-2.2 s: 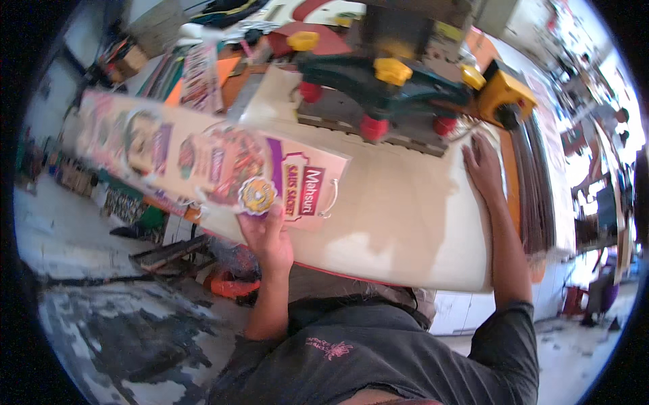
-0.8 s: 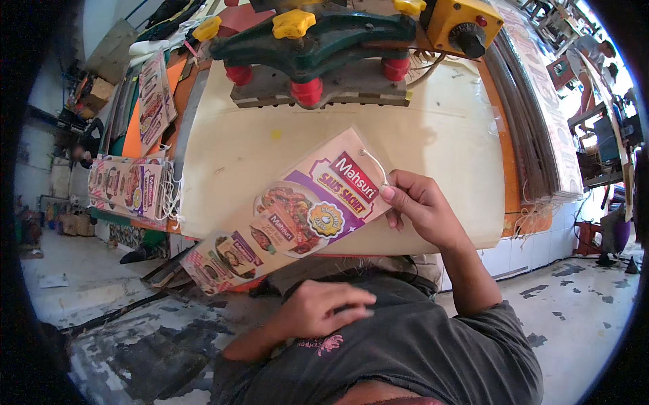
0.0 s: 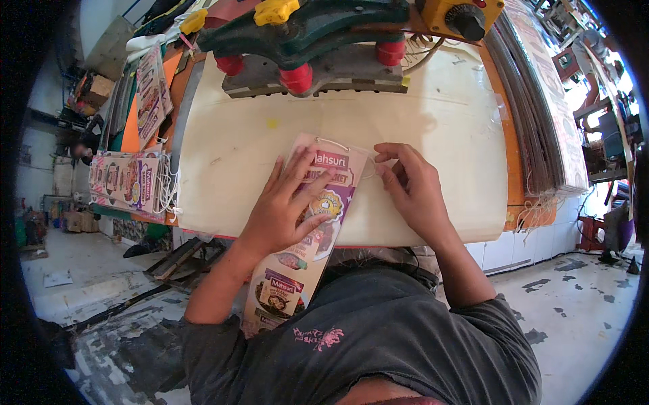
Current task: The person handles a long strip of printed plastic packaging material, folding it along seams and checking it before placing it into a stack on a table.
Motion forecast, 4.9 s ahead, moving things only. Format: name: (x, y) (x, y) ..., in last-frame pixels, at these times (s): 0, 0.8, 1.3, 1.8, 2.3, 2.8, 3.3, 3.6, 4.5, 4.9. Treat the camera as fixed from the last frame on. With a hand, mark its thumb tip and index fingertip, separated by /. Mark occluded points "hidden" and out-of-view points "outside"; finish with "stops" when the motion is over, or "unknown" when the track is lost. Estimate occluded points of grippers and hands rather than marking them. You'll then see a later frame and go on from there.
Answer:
long printed Mahsuri packaging strip: (296, 243) (295, 236) (284, 224) (283, 223) (299, 228) (307, 224) (306, 230) (285, 235) (235, 218) (248, 244)
left hand: (325, 217)/(329, 168) (291, 178)/(295, 150) (281, 156)/(280, 138) (297, 149)/(282, 111) (300, 161)/(287, 126) (302, 150)/(287, 124) (302, 152)/(296, 122) (292, 170)/(299, 141) (324, 291)/(330, 278) (255, 195)/(252, 170)
right hand: (383, 170)/(382, 150) (346, 223)/(330, 220) (353, 203)/(349, 181) (329, 215)/(331, 168) (336, 199)/(342, 151) (343, 190)/(347, 140) (346, 248)/(313, 208) (312, 244)/(296, 216) (291, 212)/(283, 177) (319, 229)/(291, 185)

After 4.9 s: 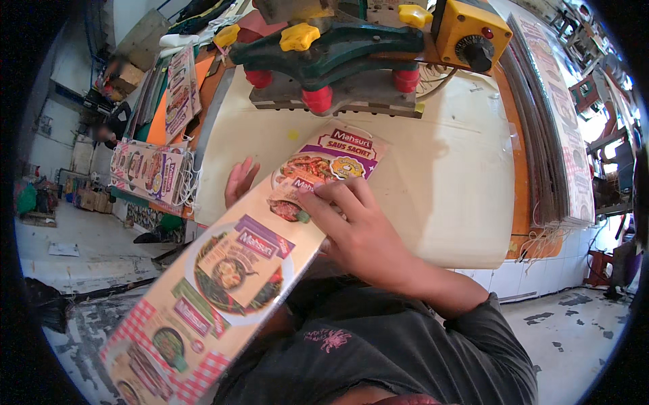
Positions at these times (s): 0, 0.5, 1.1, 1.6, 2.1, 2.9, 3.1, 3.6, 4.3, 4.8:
long printed Mahsuri packaging strip: (259, 243) (299, 269) (297, 263) (298, 257) (301, 262) (301, 264) (302, 266) (305, 261) stops
left hand: (271, 200)/(271, 177) (255, 251)/(293, 202) (303, 231)/(303, 196) (299, 222)/(303, 193) (306, 225)/(304, 193) stops
right hand: (326, 238)/(305, 194) (351, 243)/(330, 206) (356, 226)/(342, 191) (356, 220)/(340, 186) (363, 212)/(341, 182) (362, 213)/(341, 181) (366, 205)/(340, 181) (362, 207)/(339, 181) stops

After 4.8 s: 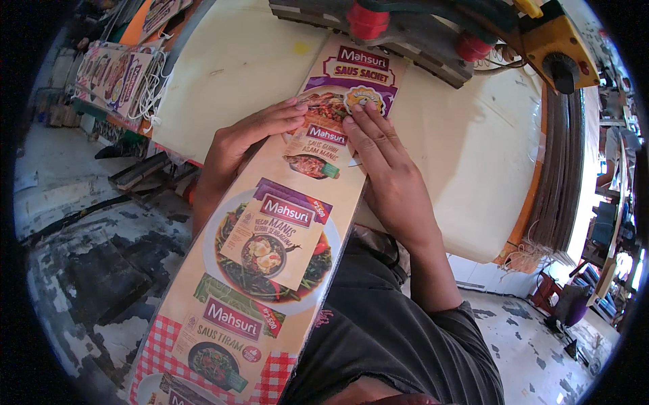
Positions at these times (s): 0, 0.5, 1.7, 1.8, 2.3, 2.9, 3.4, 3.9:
long printed Mahsuri packaging strip: (282, 215) (281, 215) (282, 215) (282, 216) (280, 214) (238, 227) (176, 222) (195, 219)
left hand: (292, 160)/(300, 120) (293, 161)/(301, 122) (291, 156)/(300, 120) (290, 155)/(299, 121) (290, 156)/(300, 119) (266, 162)/(278, 132) (161, 183)/(181, 186) (154, 180)/(170, 198)
right hand: (364, 162)/(349, 121) (366, 161)/(349, 120) (365, 164)/(349, 120) (364, 165)/(349, 120) (357, 172)/(349, 123) (334, 216)/(340, 162) (374, 160)/(383, 144) (385, 154)/(387, 148)

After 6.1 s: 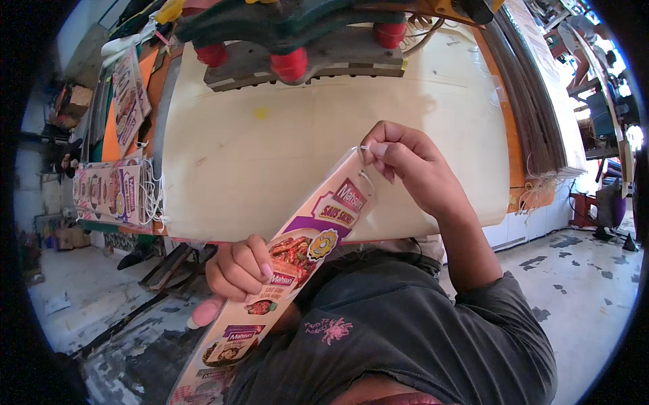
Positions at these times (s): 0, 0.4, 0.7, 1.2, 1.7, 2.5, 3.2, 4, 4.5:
long printed Mahsuri packaging strip: (274, 289) (296, 265) (287, 255) (228, 252) (220, 243) (230, 245) (244, 250) (185, 173) (131, 191)
left hand: (192, 322)/(245, 298) (208, 340)/(262, 307) (200, 315)/(254, 295) (134, 279)/(162, 280) (133, 263)/(158, 268) (144, 244)/(158, 247) (154, 233)/(184, 251) (277, 249)/(258, 198) (148, 244)/(123, 220)
right hand: (378, 142)/(371, 157) (390, 140)/(390, 168) (398, 127)/(400, 153) (421, 149)/(429, 171) (447, 192)/(452, 193) (395, 211)/(409, 220) (407, 211)/(381, 205) (395, 193)/(378, 174) (365, 206)/(362, 183)

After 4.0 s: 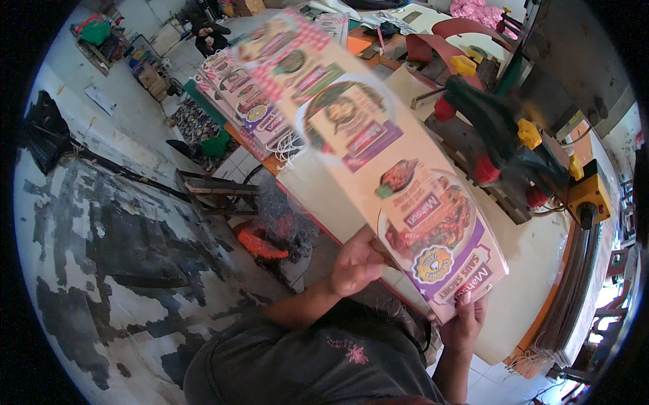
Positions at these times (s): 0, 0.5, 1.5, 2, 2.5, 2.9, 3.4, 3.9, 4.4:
long printed Mahsuri packaging strip: (373, 162) (306, 120) (256, 83) (244, 86) stops
long printed Mahsuri packaging strip: (333, 25) (333, 25) (333, 25) (333, 25) (332, 40) (326, 41) (326, 42) (328, 81) (318, 111)
left hand: (375, 267)/(390, 224) (287, 170)/(269, 129) (286, 103)/(284, 92) (320, 72)/(331, 81) (319, 62)/(329, 64) (330, 60)/(341, 62) (348, 57)/(361, 65) (408, 181)/(425, 194) (399, 192)/(411, 198)
right hand: (466, 291)/(461, 272) (444, 286)/(450, 270) (439, 281)/(437, 274) stops

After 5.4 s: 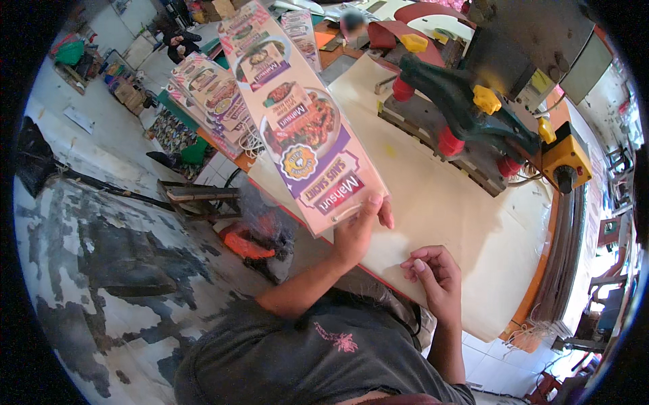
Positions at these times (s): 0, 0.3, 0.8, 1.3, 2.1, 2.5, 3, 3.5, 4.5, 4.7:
long printed Mahsuri packaging strip: (289, 111) (298, 118) (338, 147) (360, 157) (357, 173) (315, 202) (318, 200) (370, 211) (383, 209) (344, 226)
left hand: (375, 194)/(389, 202) (379, 206)/(395, 214) (406, 257)/(417, 263) (416, 290)/(414, 293) (334, 230)/(350, 216) (239, 153)/(244, 133) (232, 160)/(219, 139) (198, 167)/(204, 155) (137, 227)/(137, 180) (142, 212)/(151, 163)
right hand: (417, 262)/(416, 256) (417, 263)/(415, 255) (449, 274)/(422, 245) (421, 281)/(411, 261) (469, 290)/(451, 278) (489, 269)/(484, 260) (496, 249)/(495, 241) (496, 249)/(493, 235) (462, 246)/(451, 227) (448, 246)/(435, 229)

